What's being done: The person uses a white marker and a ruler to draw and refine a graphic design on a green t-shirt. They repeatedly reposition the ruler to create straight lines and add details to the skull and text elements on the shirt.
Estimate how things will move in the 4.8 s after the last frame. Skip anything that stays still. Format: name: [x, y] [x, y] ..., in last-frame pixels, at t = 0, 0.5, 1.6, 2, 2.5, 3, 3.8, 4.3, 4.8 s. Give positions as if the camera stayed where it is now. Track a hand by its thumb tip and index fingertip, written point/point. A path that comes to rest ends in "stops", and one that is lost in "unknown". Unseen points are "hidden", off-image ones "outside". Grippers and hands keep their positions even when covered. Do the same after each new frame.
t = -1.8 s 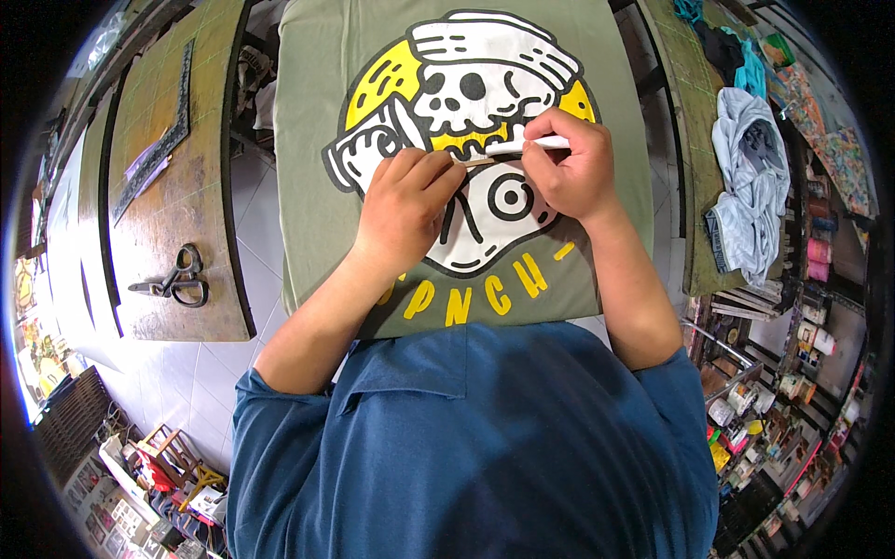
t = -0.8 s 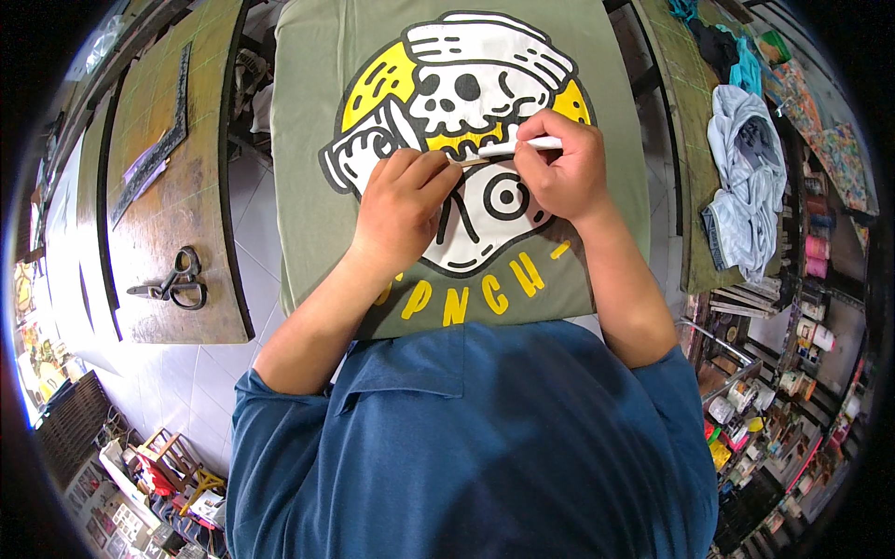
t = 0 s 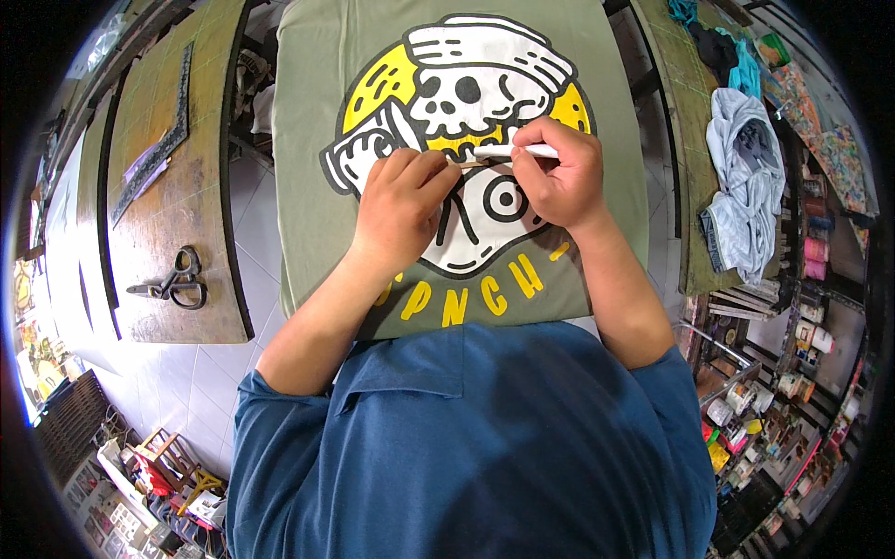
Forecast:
white marker: [515, 151] [506, 152] [521, 150] [513, 154] [559, 125] [600, 114] [623, 114] [604, 119] [538, 137]
small wooden stick: [468, 165] [467, 164] [470, 163] [468, 163] [459, 162] [306, 166] [344, 170] [436, 168] [428, 180]
left hand: [428, 195]/[457, 166] [429, 194]/[457, 167] [428, 194]/[458, 167] [427, 193]/[457, 166] [408, 180]/[438, 153] [290, 184]/[307, 170] [337, 186]/[345, 178] [412, 178]/[422, 164] [405, 172]/[422, 164]
right hand: [519, 147]/[520, 147] [509, 151]/[514, 151] [523, 148]/[528, 148] [521, 149]/[523, 149] [563, 125]/[565, 125] [603, 113]/[605, 113] [626, 113]/[628, 113] [607, 117]/[609, 117] [542, 136]/[544, 134]

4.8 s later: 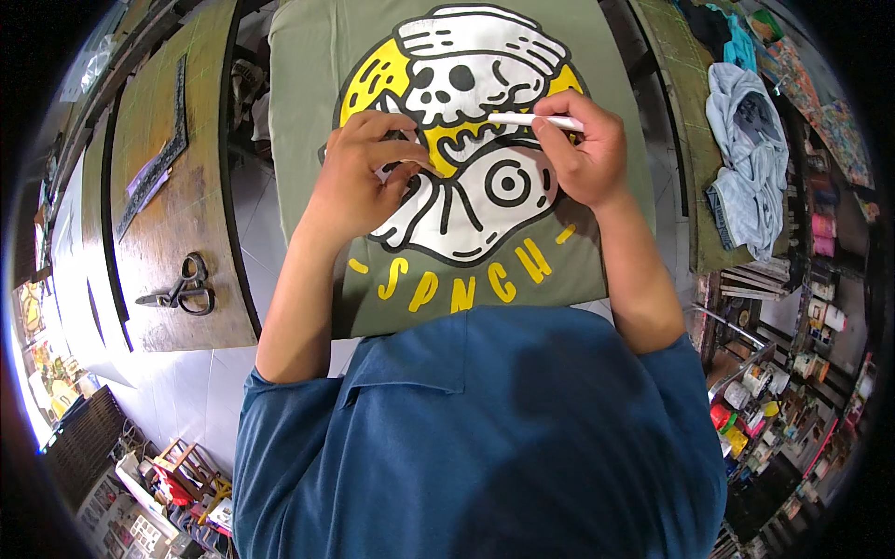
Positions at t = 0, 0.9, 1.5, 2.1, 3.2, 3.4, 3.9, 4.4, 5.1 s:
white marker: [536, 120] [541, 118] [543, 116] [502, 143] [506, 140] [500, 143] [505, 142] [497, 145] [653, 164]
small wooden stick: [429, 170] [434, 127] [438, 138] [451, 159] [451, 157] [449, 160] [451, 159] [447, 159] [412, 147]
left hand: [406, 165]/[422, 156] [398, 146]/[416, 126] [407, 147]/[423, 131] [417, 157]/[435, 146] [415, 157]/[434, 146] [415, 157]/[433, 146] [418, 156]/[434, 146] [418, 154]/[427, 144] [390, 150]/[405, 139]
right hand: [540, 120]/[542, 118] [543, 115]/[546, 115] [544, 117]/[546, 114] [505, 144]/[505, 141] [508, 139]/[508, 138] [504, 140]/[505, 140] [506, 141]/[508, 141] [502, 142]/[502, 141] [669, 179]/[670, 171]

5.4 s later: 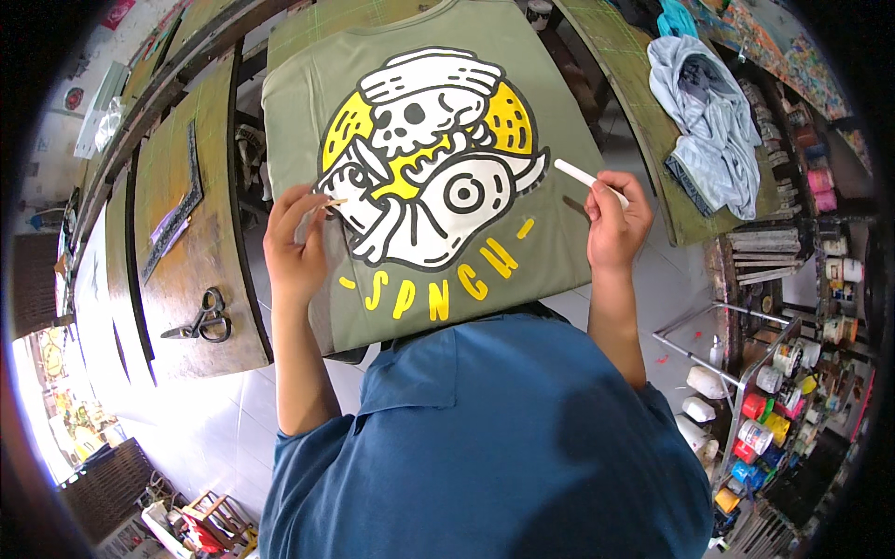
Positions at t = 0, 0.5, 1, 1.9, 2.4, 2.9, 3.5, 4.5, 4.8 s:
white marker: [589, 180] [590, 178] [589, 163] [577, 167] [586, 187] [594, 187] [485, 63] [399, 70] [396, 67]
small wooden stick: [336, 203] [328, 220] [342, 213] [343, 212] [343, 226] [348, 232] [352, 81] [358, 72] [354, 67]
left hand: [318, 214]/[321, 197] [313, 236]/[315, 221] [328, 227]/[324, 210] [331, 222]/[320, 207] [330, 234]/[322, 213] [333, 239]/[327, 218] [342, 95]/[333, 81] [349, 81]/[341, 73] [346, 78]/[339, 68]
right hand: [597, 184]/[597, 178] [596, 179]/[597, 177] [597, 165]/[599, 164] [583, 166]/[584, 165] [590, 187]/[592, 184] [600, 186]/[602, 182] [496, 62]/[491, 58] [400, 68]/[400, 69] [396, 66]/[396, 65]

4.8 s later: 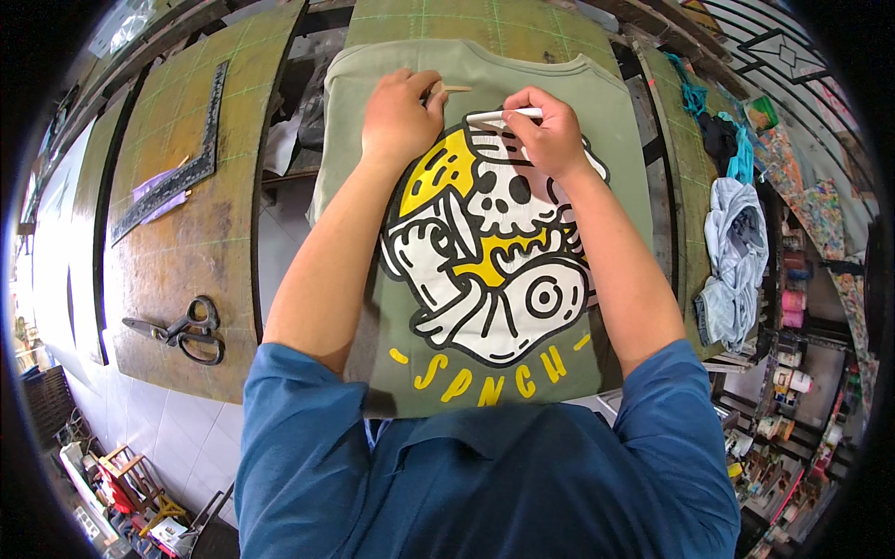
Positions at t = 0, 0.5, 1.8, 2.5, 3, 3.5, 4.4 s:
white marker: [505, 115] [511, 113] [509, 114] [509, 115] [505, 114] [527, 106] [514, 114]
right hand: [507, 113]/[506, 112] [511, 111]/[512, 109] [511, 115]/[510, 112] [511, 114]/[509, 111] [507, 113]/[507, 112] [531, 105]/[526, 104] [517, 113]/[516, 110]

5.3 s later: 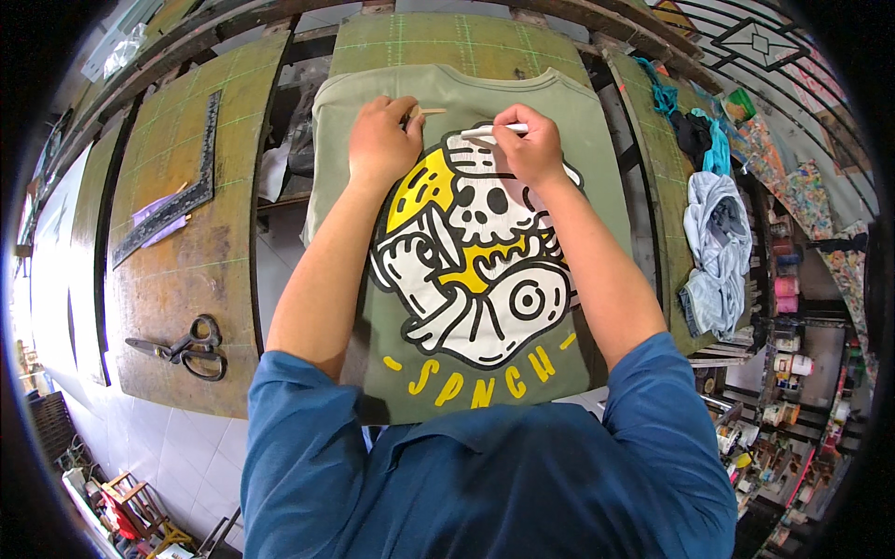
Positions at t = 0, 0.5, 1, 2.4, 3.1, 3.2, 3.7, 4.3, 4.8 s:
white marker: [494, 130] [500, 128] [486, 129] [490, 129] [598, 115] [593, 130] [588, 138] stops
small wooden stick: [432, 110] [432, 110] [432, 110] [435, 111] [434, 111] [435, 114] [449, 124] [427, 103] [211, 157]
left hand: [421, 119]/[413, 105] [420, 118]/[414, 105] [419, 116]/[413, 104] [423, 117]/[415, 102] [419, 117]/[415, 103] [423, 121]/[422, 106] [422, 126]/[430, 110] [405, 112]/[402, 95] [205, 168]/[194, 164]
right hand: [497, 127]/[494, 125] [501, 126]/[499, 124] [490, 128]/[489, 129] [492, 129]/[491, 128] [616, 119]/[610, 117] [607, 132]/[603, 130] [599, 139]/[597, 137] stops

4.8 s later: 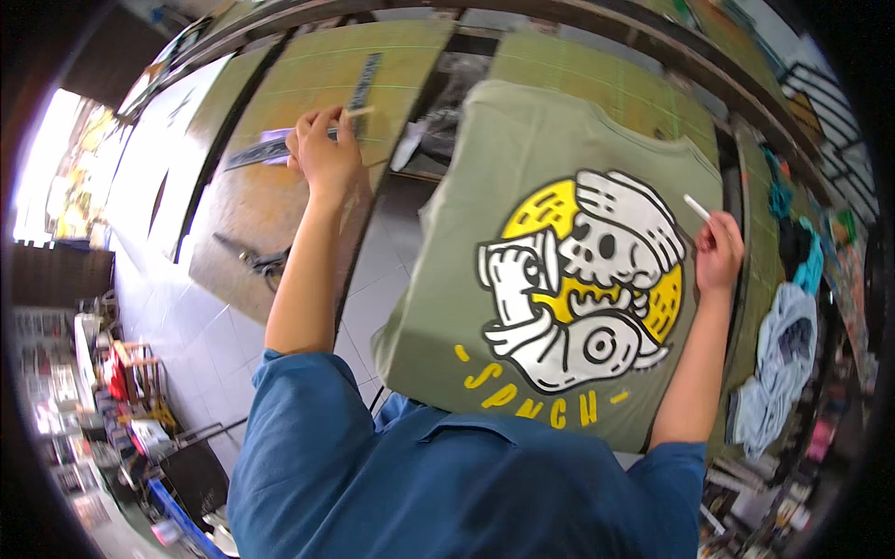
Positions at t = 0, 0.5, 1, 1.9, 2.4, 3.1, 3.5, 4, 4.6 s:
small wooden stick: [359, 112] hidden hidden hidden [298, 183] stops
black L-shaped ruler: [280, 148] [311, 144] [304, 145] [340, 106] [600, 138] [597, 157] [603, 167] [616, 169] [614, 162]
left hand: [349, 119]/[338, 112] [322, 152]/[303, 139] [349, 128]/[330, 137] [405, 74]/[376, 85] [659, 136]/[621, 120] [663, 158]/[642, 140] [654, 169]/[643, 151] [557, 175]/[555, 149] [555, 164]/[558, 137]

